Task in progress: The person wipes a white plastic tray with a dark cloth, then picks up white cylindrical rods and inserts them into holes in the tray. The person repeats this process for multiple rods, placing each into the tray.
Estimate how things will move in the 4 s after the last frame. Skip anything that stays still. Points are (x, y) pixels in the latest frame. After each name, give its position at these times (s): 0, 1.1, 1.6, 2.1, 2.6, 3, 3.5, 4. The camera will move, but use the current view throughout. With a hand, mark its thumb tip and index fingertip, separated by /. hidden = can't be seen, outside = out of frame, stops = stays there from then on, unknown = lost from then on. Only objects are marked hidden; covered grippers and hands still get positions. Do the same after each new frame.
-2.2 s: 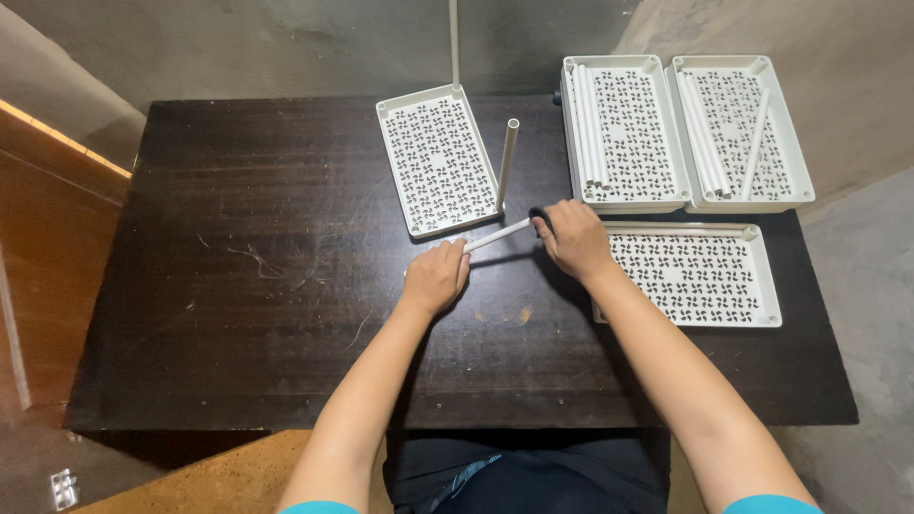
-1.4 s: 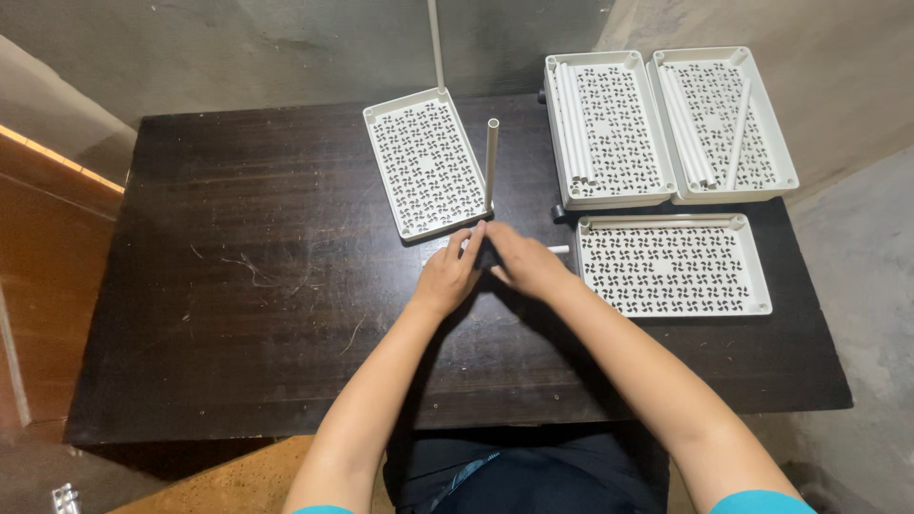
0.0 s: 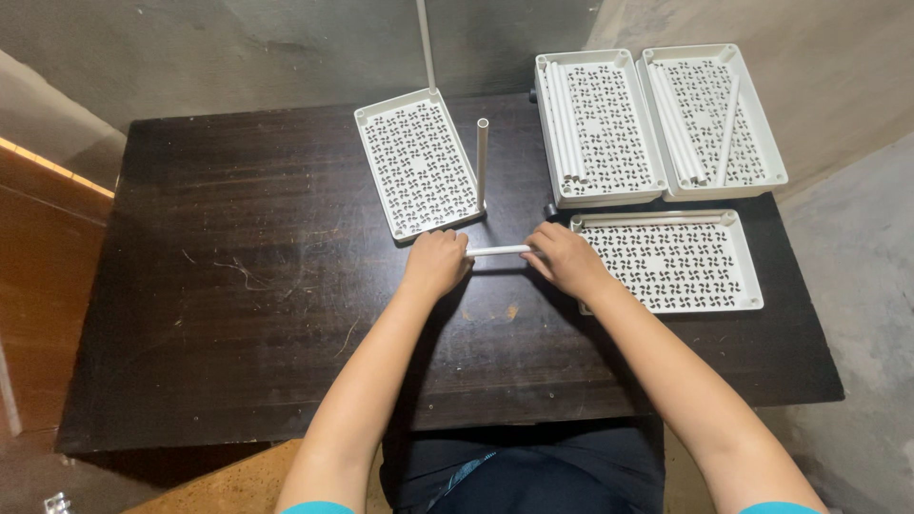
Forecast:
white cylindrical rod: (494, 251) (503, 250) (501, 242) (494, 256) (491, 257) (494, 255) (482, 259) (458, 260)
dark cloth: (463, 267) (469, 262) (466, 255) (458, 270) (502, 265) (495, 268) (480, 264) (512, 250)
left hand: (470, 261)/(456, 252) (471, 275)/(476, 229) (451, 259)/(452, 228) (453, 257)/(448, 251) (505, 261)/(507, 236) (490, 268)/(487, 258) (496, 282)/(467, 238) (464, 268)/(434, 270)
right hand: (525, 256)/(531, 247) (532, 254)/(545, 251) (534, 251)/(546, 244) (528, 259)/(539, 250) (509, 265)/(511, 241) (492, 268)/(486, 233) (471, 274)/(474, 251) (505, 257)/(534, 246)

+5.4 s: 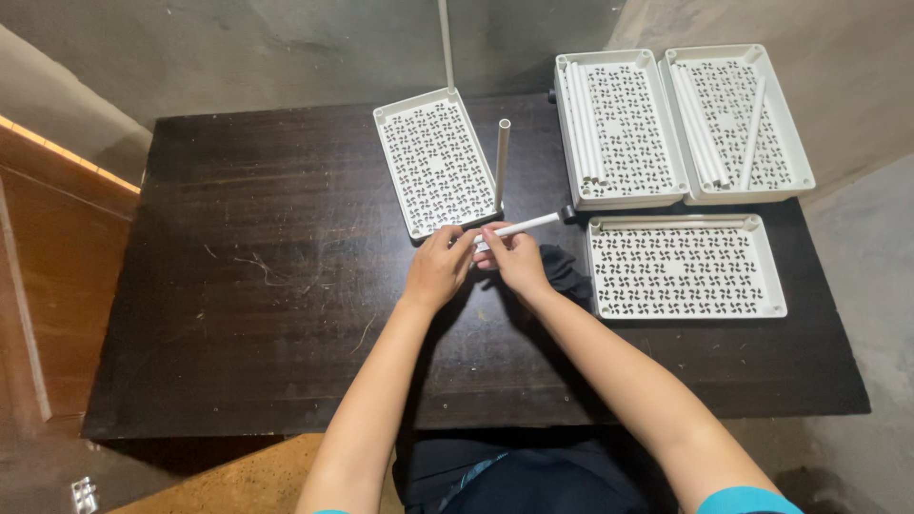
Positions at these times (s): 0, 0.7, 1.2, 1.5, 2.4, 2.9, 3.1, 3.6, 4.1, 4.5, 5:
white perforated plastic tray with upright rods: (437, 163) (447, 174) (430, 195) (431, 200) (425, 210) (427, 215) (426, 222) (424, 212) stops
white cylindrical rod: (500, 233) (529, 207) (529, 200) (521, 195) (511, 205) (502, 222) (508, 213) (499, 205) (509, 195) (518, 200) (513, 213)
left hand: (473, 252)/(477, 233) (466, 250)/(473, 238) (505, 252)/(498, 229) (490, 260)/(487, 248) (505, 238)/(495, 232) (497, 243)/(492, 238) (507, 252)/(501, 251) (499, 236)/(492, 239) (500, 235)/(492, 237) (509, 239)/(496, 237) (498, 237)/(494, 238)
right hand: (487, 234)/(483, 232) (508, 222)/(519, 207) (519, 213)/(524, 195) (509, 217)/(513, 198) (501, 223)/(507, 207) (485, 211)/(501, 231) (488, 208)/(505, 224) (478, 194)/(496, 221) (473, 189)/(494, 198) (495, 185)/(504, 209) (494, 198)/(497, 219)

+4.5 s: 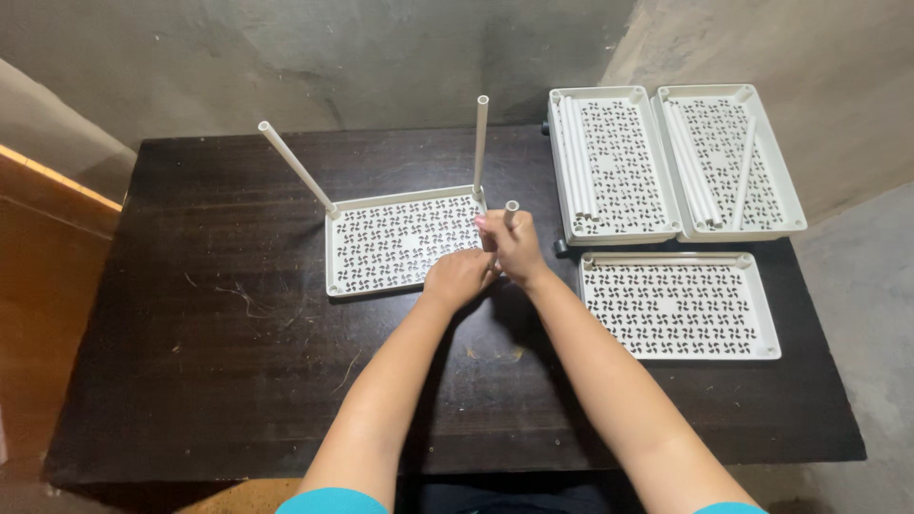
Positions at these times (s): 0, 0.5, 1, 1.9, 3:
white cylindrical rod: (504, 233) (500, 245) (500, 236) (504, 233) (506, 145)
left hand: (496, 269)/(483, 267) (485, 267)/(482, 267) (482, 263)/(477, 267) (496, 283)/(489, 271) (457, 288)/(461, 262)
right hand: (481, 218)/(491, 241) (480, 230)/(484, 251) (479, 243)/(483, 243) (483, 239)/(487, 257) (466, 255)/(474, 230)

